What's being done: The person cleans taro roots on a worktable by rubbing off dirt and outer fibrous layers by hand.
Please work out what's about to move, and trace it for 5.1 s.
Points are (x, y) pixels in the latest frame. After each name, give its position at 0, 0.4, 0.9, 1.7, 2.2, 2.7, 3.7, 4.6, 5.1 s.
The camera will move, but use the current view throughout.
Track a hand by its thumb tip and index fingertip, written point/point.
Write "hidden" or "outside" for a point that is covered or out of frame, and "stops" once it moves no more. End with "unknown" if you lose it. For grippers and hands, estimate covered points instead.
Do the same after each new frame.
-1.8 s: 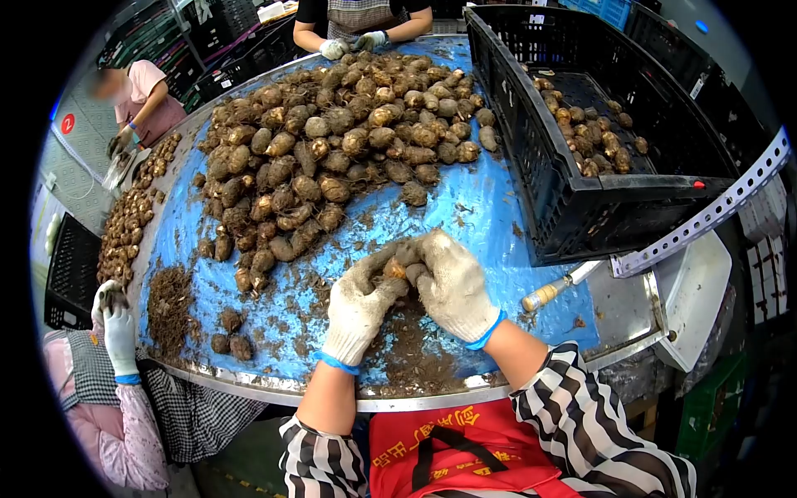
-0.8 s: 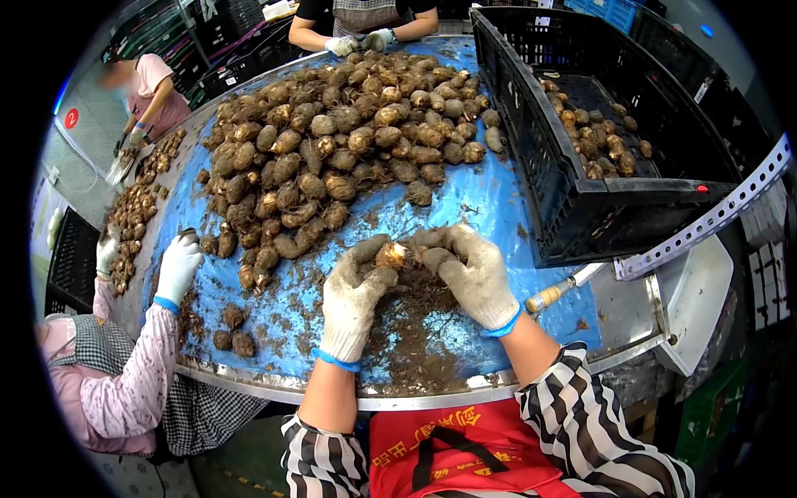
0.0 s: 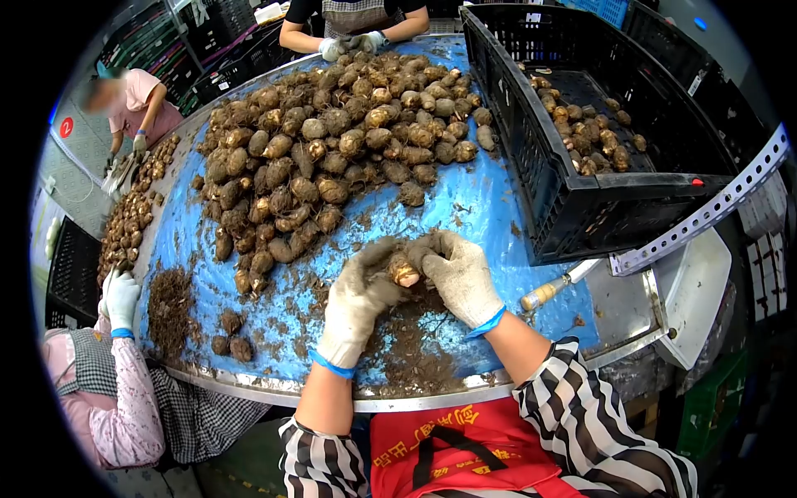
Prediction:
small brown taro root: (403, 270) (400, 274) (406, 278) (394, 267) (389, 264) (392, 269) (390, 271) (389, 275) (395, 285)
left hand: (396, 273)/(388, 244) (407, 289)/(386, 237) (411, 297)/(395, 241) (399, 284)/(392, 237) (385, 279)/(387, 235) (382, 278)/(408, 245) (364, 270)/(405, 250) (366, 271)/(396, 256) (389, 282)/(411, 272)
right hand: (424, 258)/(415, 257) (427, 252)/(422, 243) (434, 248)/(431, 244) (421, 260)/(407, 247) (408, 264)/(412, 242) (434, 247)/(431, 240) (425, 262)/(425, 243) (402, 279)/(393, 251) (395, 291)/(386, 259)

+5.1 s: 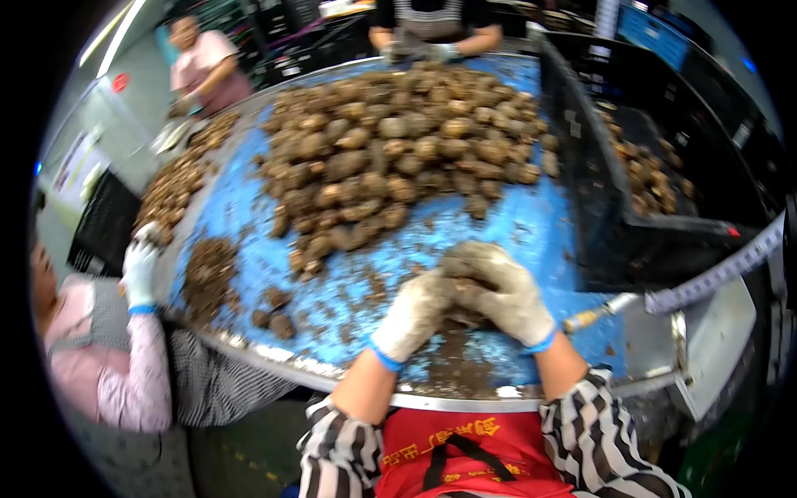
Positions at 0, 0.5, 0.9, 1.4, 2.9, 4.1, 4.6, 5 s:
small brown taro root: (458, 288) (384, 293) hidden hidden hidden hidden hidden hidden
dirt-covered taro root: (281, 325) (281, 325) (281, 325) (290, 324) (466, 259) (475, 267) (468, 264) (471, 260)
left hand: (454, 284)/(472, 279) (370, 287)/(400, 277) (235, 277)/(240, 278) (293, 330)/(283, 307) (445, 247)/(449, 225) (466, 256)/(480, 236) (476, 269)/(480, 241) (475, 271)/(478, 236)
right hand: (459, 293)/(455, 262) (476, 275)/(475, 278) (466, 287)/(476, 285) (463, 300)/(456, 294) (480, 271)/(475, 264) (518, 248)/(509, 240) (491, 262)/(493, 254) (496, 262)/(493, 246)

